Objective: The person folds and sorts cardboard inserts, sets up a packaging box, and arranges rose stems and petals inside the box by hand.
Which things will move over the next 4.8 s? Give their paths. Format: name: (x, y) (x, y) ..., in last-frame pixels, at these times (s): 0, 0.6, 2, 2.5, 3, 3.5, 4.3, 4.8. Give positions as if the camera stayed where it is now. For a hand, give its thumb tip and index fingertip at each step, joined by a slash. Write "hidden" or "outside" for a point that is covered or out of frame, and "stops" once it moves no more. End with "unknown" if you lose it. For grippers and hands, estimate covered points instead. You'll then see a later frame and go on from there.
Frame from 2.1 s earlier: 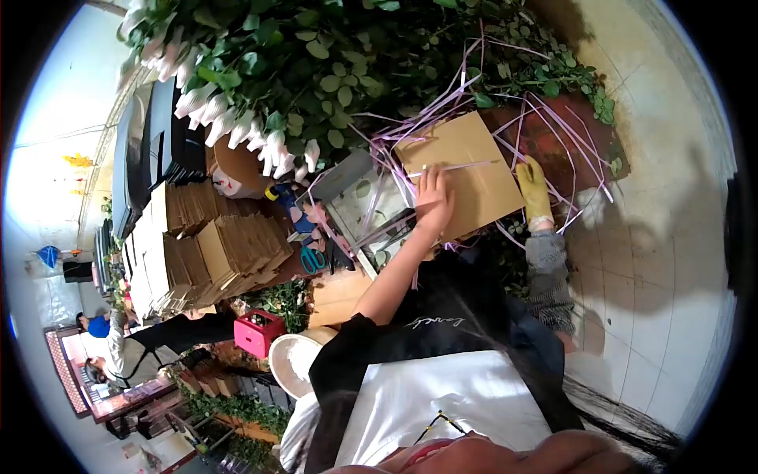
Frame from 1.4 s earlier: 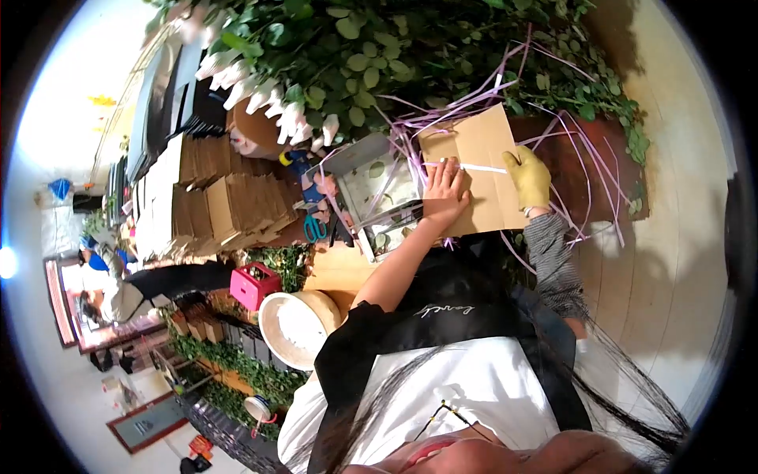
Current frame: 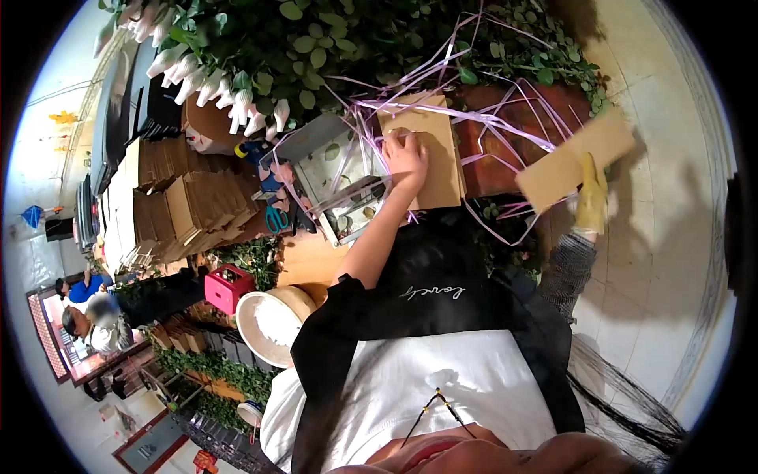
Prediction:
thick stack of cardboard inserts: (426, 152) (406, 129) (443, 151) (469, 171) (462, 190) hidden hidden hidden
thin bunch of cardboard strips: (574, 161) (450, 167) (472, 150) (486, 189) (464, 208) hidden hidden hidden
tangle of purple straps: (474, 118) (474, 118) (474, 118) (474, 118) (535, 137) (474, 136) (564, 244) (561, 244)
left hand: (427, 150)/(416, 134) (427, 165)/(419, 149) (441, 143)/(425, 138) (474, 178)/(465, 158) (454, 196)/(435, 160) unknown
right hand: (588, 157)/(586, 152) (454, 161)/(450, 154) (485, 149)/(484, 133) (555, 140)/(534, 128) (653, 188)/(649, 189) (453, 155)/(459, 132) (559, 326)/(565, 323) (361, 119)/(347, 96)

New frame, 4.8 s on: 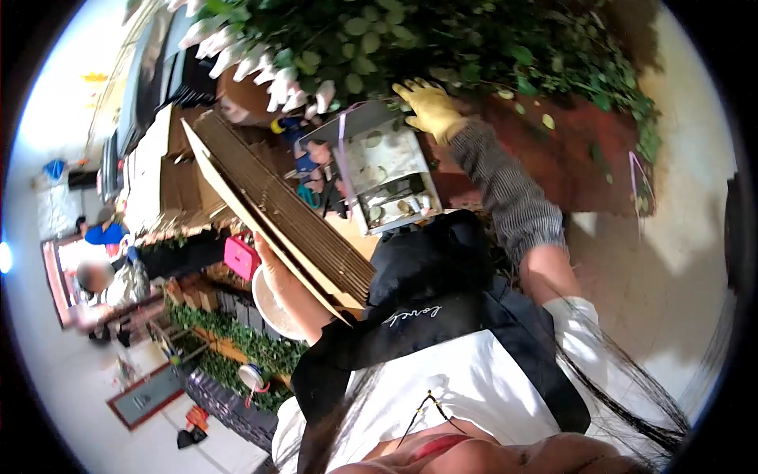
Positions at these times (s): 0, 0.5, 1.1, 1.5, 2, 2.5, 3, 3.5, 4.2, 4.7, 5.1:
thick stack of cardboard inserts: hidden hidden hidden hidden (492, 122) (479, 131) (495, 125) (513, 137) (488, 193) (503, 162) (482, 151)
thin bunch of cardboard strips: hidden hidden hidden hidden (508, 198) (504, 174) (532, 149) (533, 167) (523, 206) (559, 183) (564, 186)
single purple strap: (345, 124) (345, 124) (345, 124) (509, 123) hidden hidden hidden hidden hidden hidden hidden
right hand: (409, 112)/(397, 85) (598, 205)/(599, 205) (461, 141)/(471, 116) (571, 189)/(570, 193) (546, 208)/(569, 184) (530, 165)/(526, 148) (550, 147)/(560, 114) (533, 169)/(541, 135) (518, 189)/(512, 165) (557, 173)/(563, 157) (581, 181)/(574, 163)

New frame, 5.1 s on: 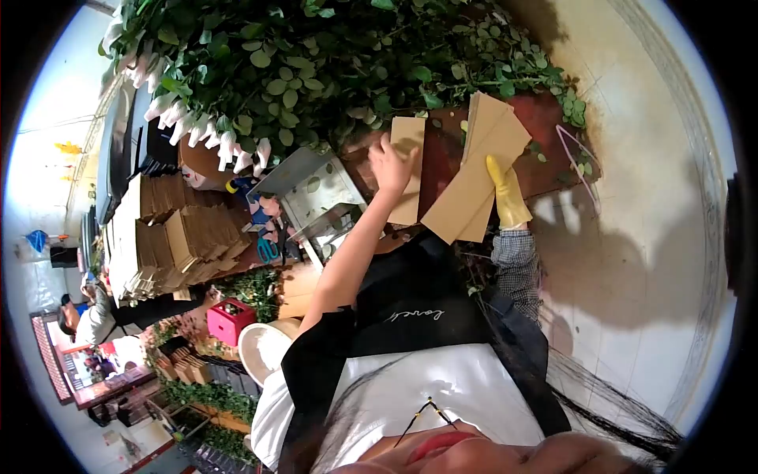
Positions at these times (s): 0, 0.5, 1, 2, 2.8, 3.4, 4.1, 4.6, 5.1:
thick stack of cardboard inserts: (406, 169) (390, 168) (390, 168) (390, 168) (390, 168) (390, 168) (410, 165) (450, 181) (429, 204)
thin bunch of cardboard strips: (476, 169) (418, 156) (433, 175) (375, 213) (168, 236) (155, 247) stops
left hand: (415, 150)/(383, 134) (420, 203)/(387, 177) (445, 225)/(417, 198) (341, 182)/(347, 190) (194, 267)/(196, 263) (206, 261)/(211, 259) (417, 183)/(391, 163) (444, 196)/(431, 186) (442, 185)/(423, 176)
right hand: (491, 159)/(486, 149) (423, 163)/(420, 149) (422, 172)/(421, 159) (368, 202)/(367, 186) (181, 226)/(163, 224) (185, 233)/(183, 219) (415, 186)/(419, 176) (473, 163)/(467, 157) (498, 144)/(496, 136)

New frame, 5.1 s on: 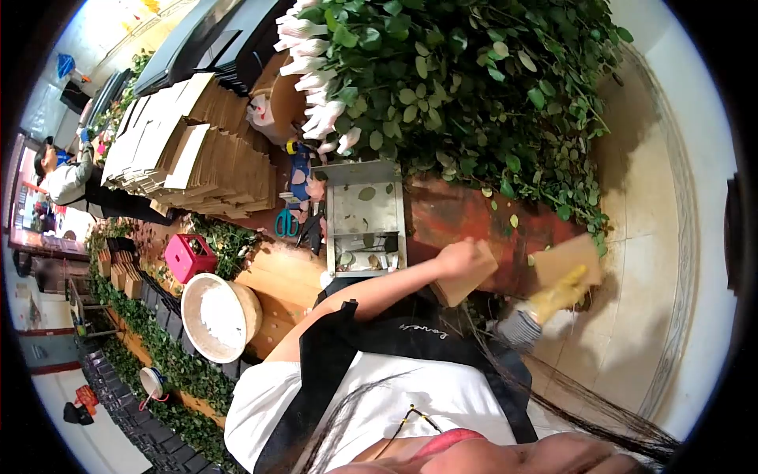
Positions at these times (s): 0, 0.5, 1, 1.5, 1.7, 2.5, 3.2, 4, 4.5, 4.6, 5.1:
thick stack of cardboard inserts: (467, 273) (440, 262) (192, 169) (170, 140) (159, 142) (174, 125) stops
grey metal box tray: (364, 219) (364, 219) (364, 219) (364, 219) (364, 219) (365, 216) (368, 204) (364, 208) stops
left hand: (486, 263)/(472, 247) (436, 220)/(430, 226) (181, 207)/(166, 198) (175, 207)/(148, 200) (200, 176)/(177, 173) (339, 270)/(343, 234) (349, 230)/(348, 216) unknown
right hand: (545, 258)/(543, 249) (464, 248)/(456, 234) (198, 125)/(202, 141) (198, 131)/(181, 113) (185, 136)/(176, 120) (367, 244)/(372, 222) (367, 239)/(374, 234) (355, 233)/(363, 208) (355, 231)/(362, 208) (357, 232)/(363, 209) (397, 146)/(395, 115)

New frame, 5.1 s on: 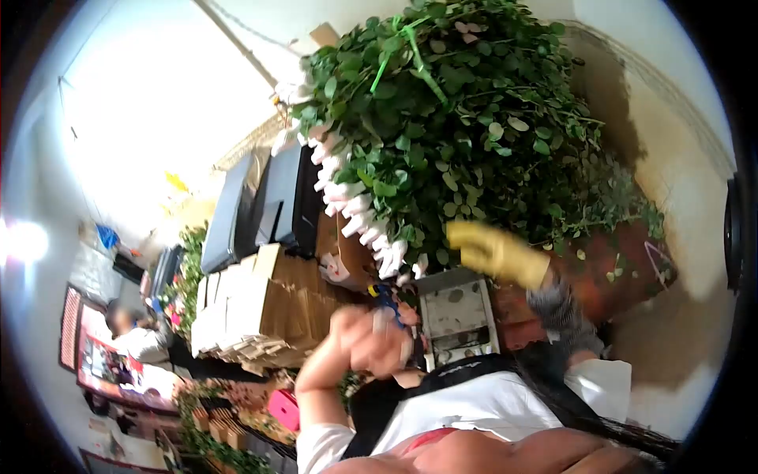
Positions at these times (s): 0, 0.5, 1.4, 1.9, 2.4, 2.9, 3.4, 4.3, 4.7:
green strap: (410, 47) (423, 48) (596, 289) (614, 367) hidden hidden hidden hidden hidden
left hand: (410, 339)/(394, 344) (311, 138)/(283, 122) (346, 91)/(345, 78) (345, 91)/(343, 77) (343, 102)/(343, 81) (328, 216)/(333, 190) (345, 324)/(340, 304) (204, 269)/(206, 264) (219, 250)/(217, 234)
right hand: (465, 259)/(452, 235) (433, 61)/(439, 65) outside (646, 290)/(643, 288) (573, 171)/(588, 152) (397, 63)/(397, 46) (409, 80)/(408, 61) (417, 77)/(414, 55) (413, 80)/(414, 50)

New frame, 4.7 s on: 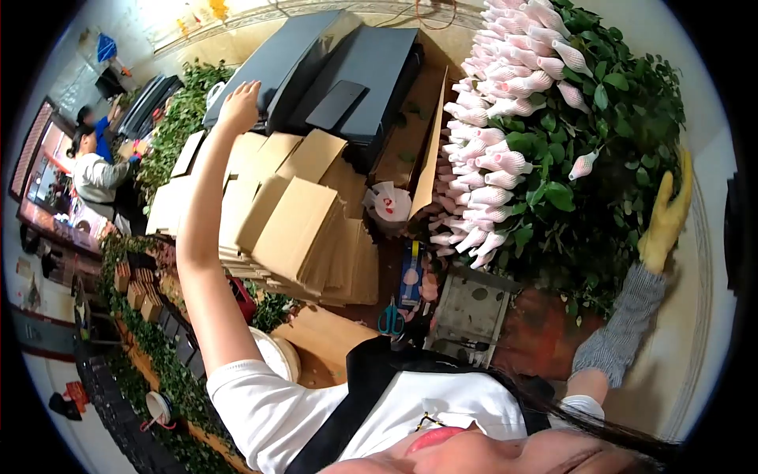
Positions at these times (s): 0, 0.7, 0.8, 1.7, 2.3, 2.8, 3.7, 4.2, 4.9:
black smartphone: (335, 104) (346, 96) (323, 68) (207, 196) stops
black and clear wrapping sheet: (282, 65) (282, 65) (282, 65) (280, 64) (300, 11) (399, 26) (573, 321) (492, 304) (469, 320)
left hand: (249, 105)/(257, 82) (343, 108)/(323, 73) (320, 94)/(295, 56) (238, 122)/(249, 95) outside (305, 11)/(358, 32) (595, 311)/(619, 282) (447, 310)/(444, 307) (469, 326)/(479, 294)
right hand: (670, 170)/(685, 152) (558, 303)/(574, 283) (545, 305)/(561, 286) (534, 301)/(552, 282) (560, 211)/(576, 169) (629, 75)/(627, 36) (630, 339)/(635, 327) (523, 322)/(526, 313) (484, 279)/(493, 269)

